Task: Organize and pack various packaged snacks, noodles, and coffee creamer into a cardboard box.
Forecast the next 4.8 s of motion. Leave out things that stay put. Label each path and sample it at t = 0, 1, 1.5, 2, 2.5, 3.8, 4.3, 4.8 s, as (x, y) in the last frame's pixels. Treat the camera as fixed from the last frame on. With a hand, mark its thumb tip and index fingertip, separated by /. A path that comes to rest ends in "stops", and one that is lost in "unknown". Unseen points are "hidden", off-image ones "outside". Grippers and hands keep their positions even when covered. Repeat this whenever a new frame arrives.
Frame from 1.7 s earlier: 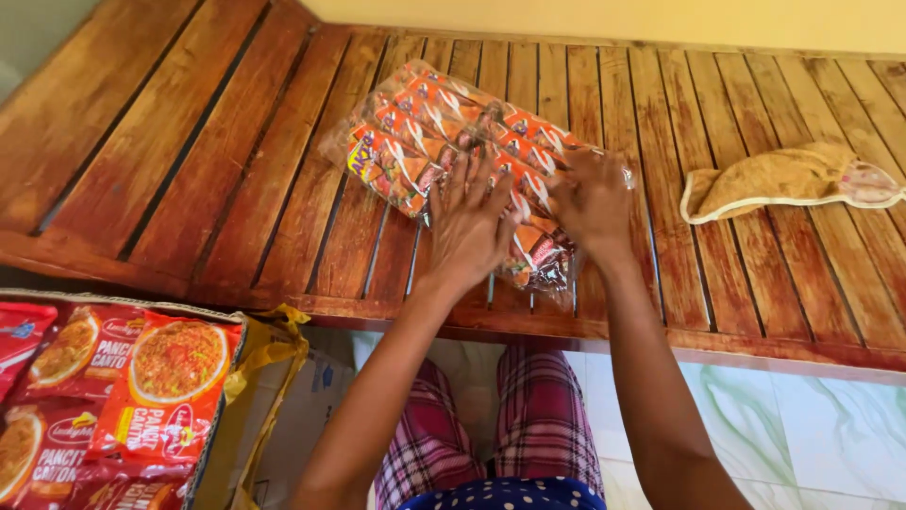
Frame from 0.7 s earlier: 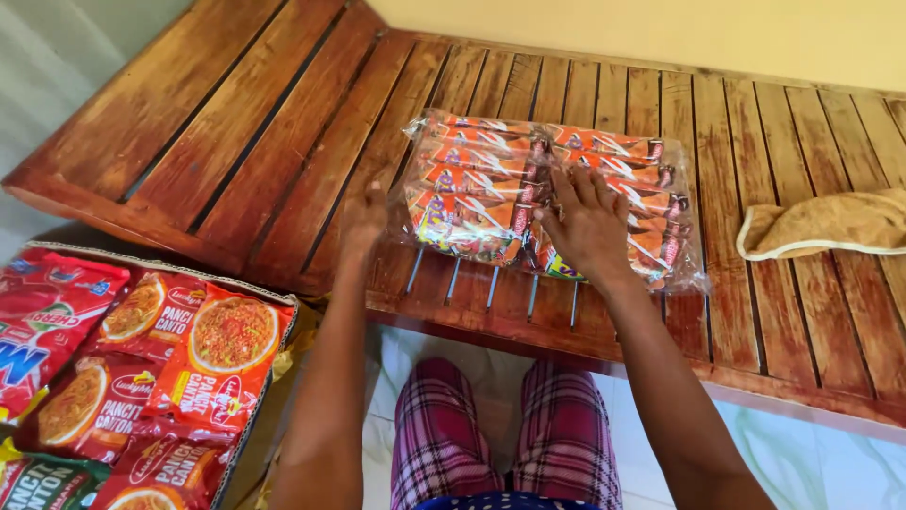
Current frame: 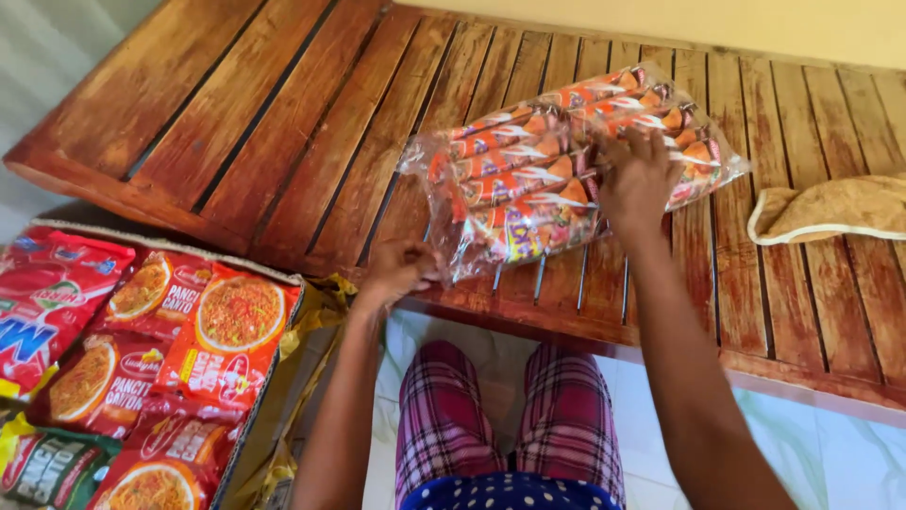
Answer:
clear multipack of orange corn chips: (569, 167) (570, 174) (570, 178) (566, 182) (553, 188) (532, 187) (514, 185) (507, 164)
left hand: (435, 259)/(433, 258) (434, 244)/(440, 249) (443, 260)/(443, 262) (448, 156)/(443, 160) (481, 210)/(472, 216) (561, 265)/(544, 184) (492, 251)/(524, 221) (448, 205)/(395, 163)
right hand: (616, 177)/(604, 137) (540, 272)/(543, 252) (523, 316)/(519, 319) (625, 241)/(635, 224) (577, 242)/(642, 218) (565, 230)/(564, 201) (585, 158)/(588, 132) (579, 221)/(599, 205)

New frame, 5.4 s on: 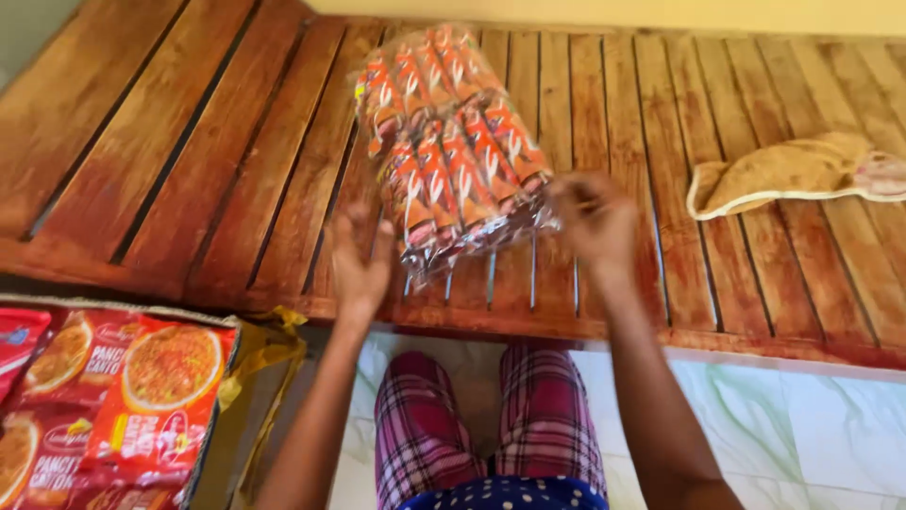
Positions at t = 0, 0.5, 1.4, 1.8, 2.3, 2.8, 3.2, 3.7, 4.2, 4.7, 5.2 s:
clear multipack of orange corn chips: (447, 142) (452, 143) (444, 134) (445, 132) (446, 134) (451, 164) (452, 191) (449, 154) (453, 158) (463, 171) (457, 166)
left hand: (387, 225)/(363, 207) (425, 275)/(415, 285) (382, 262)/(393, 266) (362, 267)/(369, 269) (372, 200)/(360, 196) (366, 196)/(364, 196) (392, 191)/(402, 194) (395, 179)/(328, 75) (401, 183)/(340, 83) (413, 236)/(320, 100) (408, 177)/(364, 123)
right hand: (551, 194)/(552, 190) (550, 214)/(557, 216) (565, 210)/(564, 215) (556, 232)/(557, 239) (534, 153)/(530, 165) (538, 173)/(534, 176) (513, 174)/(507, 176) (550, 151)/(550, 92) (523, 162)/(532, 102) (541, 182)/(548, 103) (548, 125)/(552, 103)

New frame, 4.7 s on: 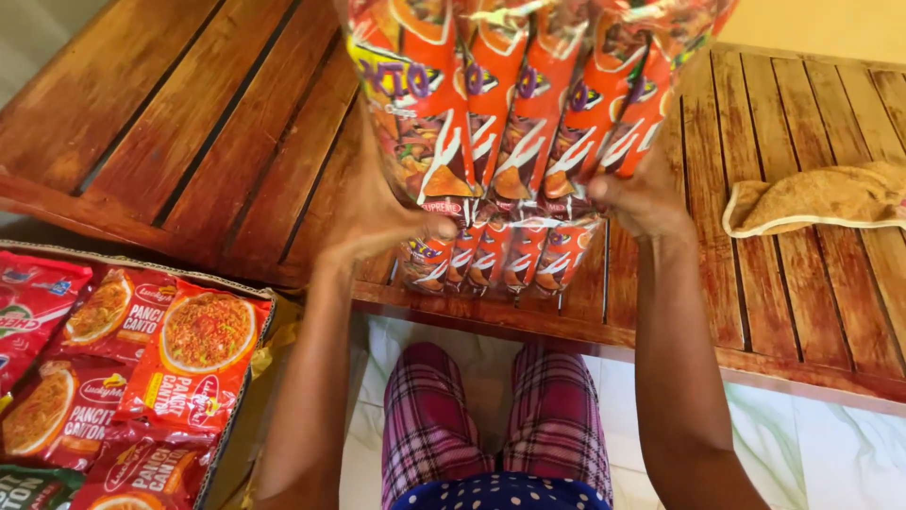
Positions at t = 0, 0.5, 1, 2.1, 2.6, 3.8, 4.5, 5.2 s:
clear multipack of orange corn chips: (512, 170) (504, 165) (479, 196) (428, 182) (428, 183) (453, 192) (462, 214) (431, 196)
left hand: (458, 229)/(382, 90) (460, 171)/(418, 116) (414, 208)/(427, 202) (548, 297)/(557, 278) (541, 308)/(535, 306) (334, 177)/(316, 162) (308, 182)/(315, 188) (272, 186)/(272, 165)
right hand: (591, 186)/(601, 110) (599, 131)/(600, 111) (596, 163)/(546, 163) (562, 232)/(559, 234) (593, 170)/(595, 174) (591, 192)/(608, 169) (604, 203)/(593, 209) (570, 213)/(562, 184)

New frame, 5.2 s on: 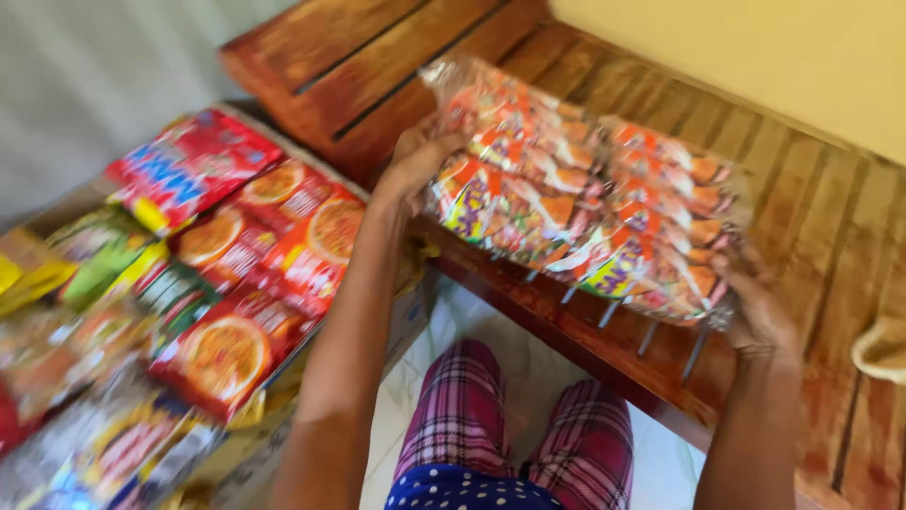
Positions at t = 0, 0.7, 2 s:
clear multipack of orange corn chips: (587, 191) (339, 137) (147, 236)
left hand: (466, 133)/(467, 117) (78, 122)/(85, 100) outside
right hand: (715, 257)/(714, 229) (519, 136)/(503, 97) (293, 148)/(267, 126)

